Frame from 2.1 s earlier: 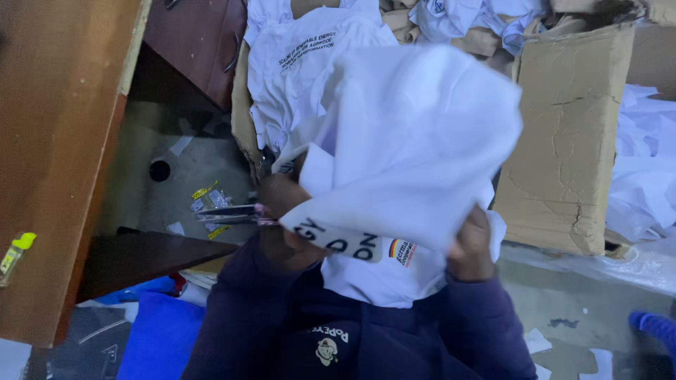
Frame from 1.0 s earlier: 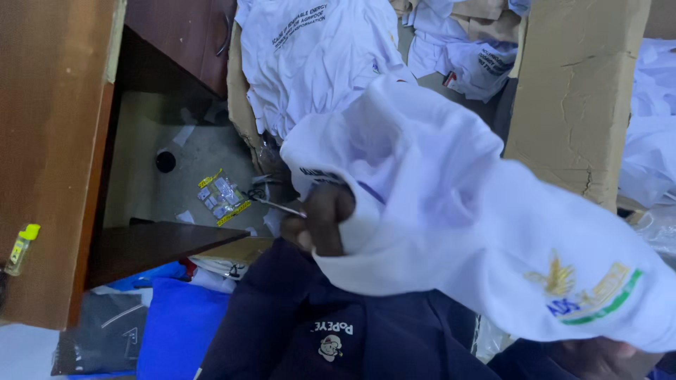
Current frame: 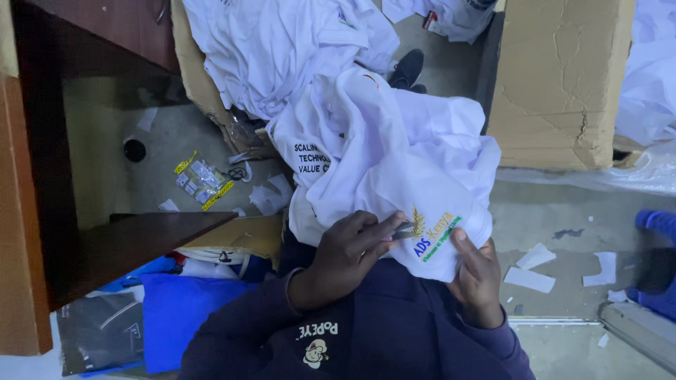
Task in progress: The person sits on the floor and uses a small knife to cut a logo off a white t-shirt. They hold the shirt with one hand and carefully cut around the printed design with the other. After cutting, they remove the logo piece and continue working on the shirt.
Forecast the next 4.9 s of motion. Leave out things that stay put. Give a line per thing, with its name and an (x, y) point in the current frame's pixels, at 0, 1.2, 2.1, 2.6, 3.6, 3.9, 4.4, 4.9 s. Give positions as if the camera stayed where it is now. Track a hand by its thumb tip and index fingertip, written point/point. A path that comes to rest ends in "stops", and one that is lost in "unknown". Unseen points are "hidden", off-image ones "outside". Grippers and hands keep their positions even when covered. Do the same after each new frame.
small metal thread snips: (399, 231) (395, 243) (393, 237) (386, 228) (386, 229) (387, 227) (386, 227) (377, 220)
left hand: (389, 243)/(399, 214) (389, 251)/(391, 226) (388, 247)/(391, 220) (383, 237)/(382, 214) (380, 237)/(382, 212) (380, 237)/(383, 211) (377, 233)/(380, 212) (373, 227)/(372, 206)
right hand: (455, 233)/(453, 202) (444, 233)/(442, 209) (441, 235)/(442, 207) (439, 240)/(442, 204) (441, 244)/(444, 210) (440, 246)/(439, 211) (433, 248)/(428, 216) (438, 249)/(423, 213)

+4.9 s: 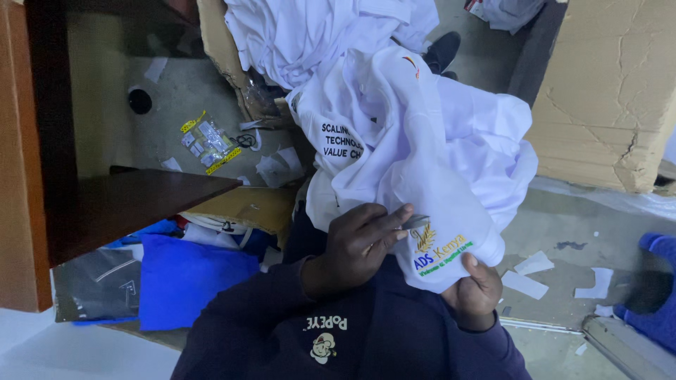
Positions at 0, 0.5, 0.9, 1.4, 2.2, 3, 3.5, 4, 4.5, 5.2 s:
right hand: (467, 257)/(453, 216) (479, 253)/(467, 212) (479, 249)/(460, 216) (473, 257)/(461, 221) (470, 257)/(456, 218) (475, 258)/(458, 214) stops

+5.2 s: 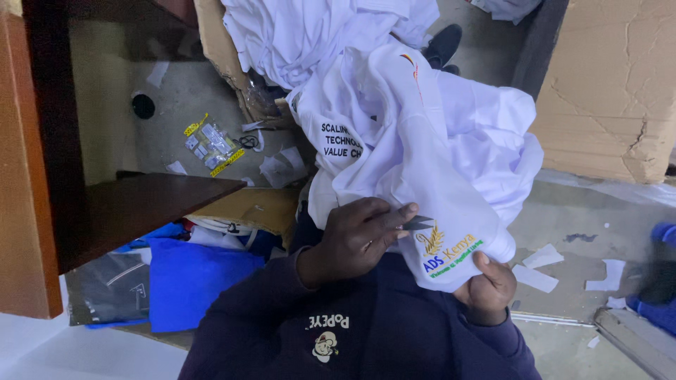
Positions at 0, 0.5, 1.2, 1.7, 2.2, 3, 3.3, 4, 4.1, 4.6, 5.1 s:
white t-shirt with logos: (417, 158) (416, 158) (418, 159) (418, 157) (418, 159) (430, 144) (428, 142) (421, 159) (420, 160) (430, 164) (424, 163)
small metal thread snips: (415, 224) (414, 221) (414, 236) (417, 232) (414, 234) (297, 145) (317, 120) (376, 186) (388, 199) (433, 240) (436, 247)
left hand: (405, 230)/(412, 207) (403, 223)/(412, 206) (410, 245)/(421, 222) (411, 238)/(423, 223) (408, 240)/(419, 220) (324, 139)/(301, 109) (350, 132)/(339, 95) (339, 166)/(332, 123) (385, 191)/(388, 186) (426, 249)/(445, 221) (432, 252)/(451, 229)
right hand: (479, 257)/(462, 212) (474, 255)/(462, 216) (489, 242)/(477, 208) (487, 240)/(474, 207) (483, 242)/(476, 211) (561, 296)/(543, 254) (572, 246)/(560, 196) (479, 252)/(491, 208) (476, 247)/(484, 210) (496, 228)/(487, 204) (482, 229)/(478, 207)

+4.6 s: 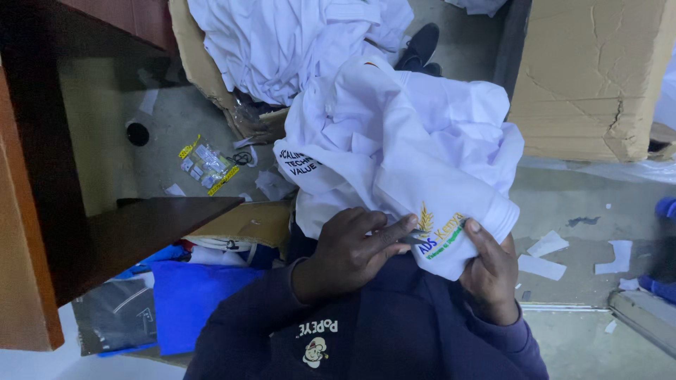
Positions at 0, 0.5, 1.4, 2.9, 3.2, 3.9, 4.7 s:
left hand: (406, 249)/(418, 219) (410, 251)/(425, 226) (402, 250)/(415, 218) (400, 244)/(411, 221) (396, 240)/(407, 221) (398, 243)/(411, 219) (402, 247)/(403, 216)
right hand: (470, 222)/(460, 198) (463, 223)/(458, 202) (463, 230)/(456, 211) (454, 234)/(455, 207) (454, 240)/(454, 203) (450, 232)/(453, 209) (453, 244)/(453, 208)

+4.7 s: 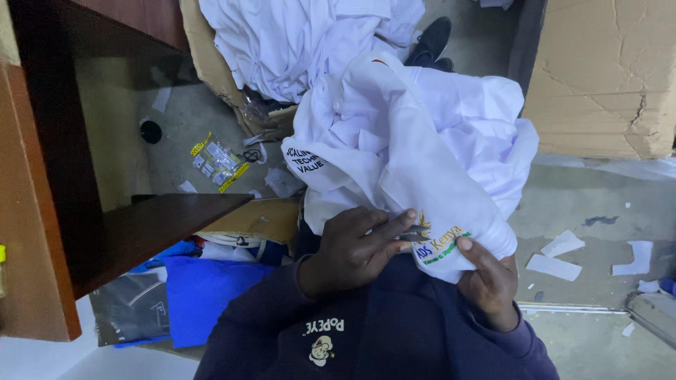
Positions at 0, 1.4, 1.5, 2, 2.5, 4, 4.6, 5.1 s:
small metal thread snips: (413, 233) (414, 231) (414, 231) (409, 231) (413, 229) (418, 245) (430, 246) (429, 245)
left hand: (410, 244)/(411, 214) (411, 240)/(410, 210) (411, 242)/(412, 209) (408, 241)/(409, 210) (411, 237)/(410, 210) (416, 253)/(428, 229) (420, 255)/(435, 233) (424, 255)/(435, 233)
right hand: (462, 242)/(463, 205) (462, 245)/(459, 207) (461, 244)/(460, 212) (461, 247)/(460, 206) (457, 243)/(458, 212) (466, 204)/(470, 197) stops

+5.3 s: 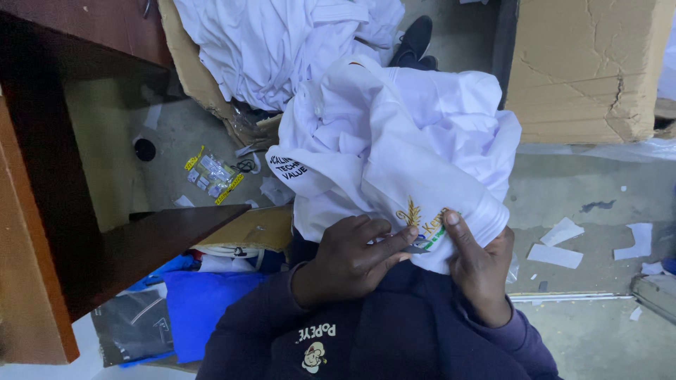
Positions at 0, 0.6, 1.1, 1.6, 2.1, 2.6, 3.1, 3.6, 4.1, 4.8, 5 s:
white t-shirt with logos: (396, 161) (395, 161) (398, 162) (397, 163) (395, 163) (394, 165) (394, 165) (395, 164) (397, 173) stops
small metal thread snips: (413, 246) (409, 245) (413, 246) (411, 248) (409, 249) (404, 253) (411, 253) (412, 250) (407, 263) (414, 270) (413, 267)
left hand: (409, 255)/(419, 232) (401, 248)/(414, 234) (398, 247)/(412, 240) (405, 256)/(415, 235) (401, 259)/(412, 238) (403, 261)/(414, 239) (401, 258)/(416, 245) (397, 251)/(413, 243) (399, 268)/(409, 250) (401, 270)/(415, 260) (399, 267)/(415, 260)
right hand: (447, 207)/(449, 208) (442, 209)/(445, 207) (435, 213)/(439, 211) (433, 215)/(437, 209) (431, 221)/(430, 219) (430, 217)/(424, 207) (426, 223)/(421, 211) (424, 226)/(418, 213) (475, 214)/(457, 202) (439, 231)/(412, 231) (440, 231)/(413, 227)

